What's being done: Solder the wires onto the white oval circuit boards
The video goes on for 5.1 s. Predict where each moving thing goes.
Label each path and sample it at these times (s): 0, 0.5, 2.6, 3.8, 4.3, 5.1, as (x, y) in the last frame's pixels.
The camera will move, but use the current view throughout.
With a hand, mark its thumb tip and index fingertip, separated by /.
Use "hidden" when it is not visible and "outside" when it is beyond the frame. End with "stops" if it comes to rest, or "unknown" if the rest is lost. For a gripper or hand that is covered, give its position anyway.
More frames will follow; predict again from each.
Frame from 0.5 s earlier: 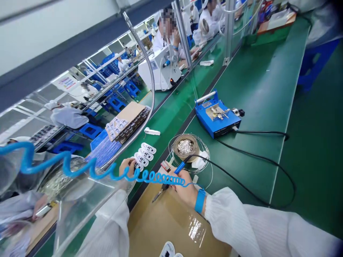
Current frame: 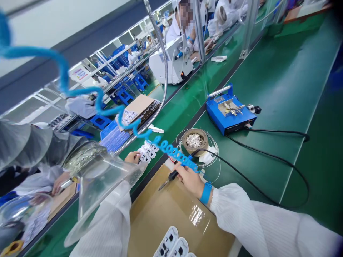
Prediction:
blue-handled soldering iron: (177, 172) (179, 171) (183, 170) (185, 172) stops
long white plastic housing with wires: (156, 129) (156, 129) (156, 129) (156, 129) (145, 165) outside
right hand: (173, 164)/(176, 173) (176, 165)/(178, 172) (178, 168)/(178, 172) (179, 168)/(180, 171) (178, 168)/(180, 172) (181, 170)/(181, 173)

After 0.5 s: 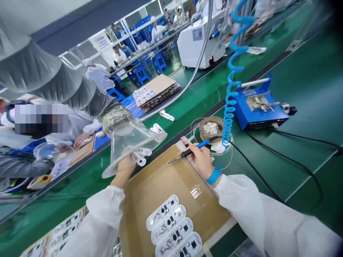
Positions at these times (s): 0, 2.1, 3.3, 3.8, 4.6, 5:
long white plastic housing with wires: (167, 115) (167, 115) (167, 115) (154, 142) (110, 233) (113, 234)

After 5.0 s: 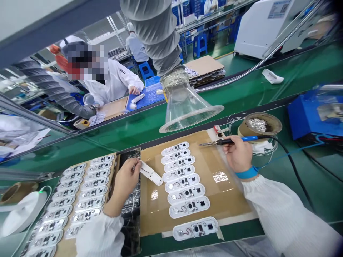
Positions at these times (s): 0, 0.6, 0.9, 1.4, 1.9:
blue-handled soldering iron: (232, 141) (229, 142) (228, 141) (223, 138) (226, 136)
long white plastic housing with wires: (151, 173) (142, 200) (154, 177) (217, 146) (224, 146)
left hand: (140, 163)/(141, 165) (136, 185)/(139, 186) (140, 175)/(144, 177) (195, 151)/(198, 151) (204, 152)/(205, 155)
right hand: (230, 136)/(227, 140) (231, 138)/(227, 140) (226, 135)/(221, 138) (221, 133)/(213, 133) (221, 133)/(217, 132)

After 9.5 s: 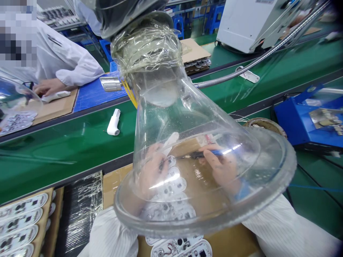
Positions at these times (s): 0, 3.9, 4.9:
blue-handled soldering iron: (204, 154) (206, 153) outside
long white plastic housing with wires: (169, 145) hidden (168, 152)
right hand: (203, 150)/(202, 155) (205, 149)/(205, 159) outside/(332, 150)

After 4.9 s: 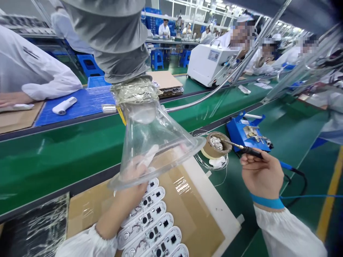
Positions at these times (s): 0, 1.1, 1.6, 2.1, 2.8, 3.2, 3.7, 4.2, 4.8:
blue-handled soldering iron: (260, 155) (215, 161) (208, 163) (211, 163) (207, 162) (208, 162) (207, 162) (209, 161) (191, 164)
long white plastic housing with wires: (148, 157) outside stops
long white plastic housing with wires: hidden (139, 122) (133, 129) (127, 137) (125, 166) (128, 163) (132, 160) (136, 157) (152, 164)
left hand: (147, 173)/(147, 179) (98, 155)/(101, 151) unknown
right hand: (261, 152)/(253, 151) (213, 157)/(208, 157) (203, 160)/(201, 164) (205, 159)/(201, 162) (205, 158)/(200, 159) (205, 158)/(200, 159) (206, 157)/(201, 159) (208, 158)/(203, 159) (187, 160)/(185, 164)

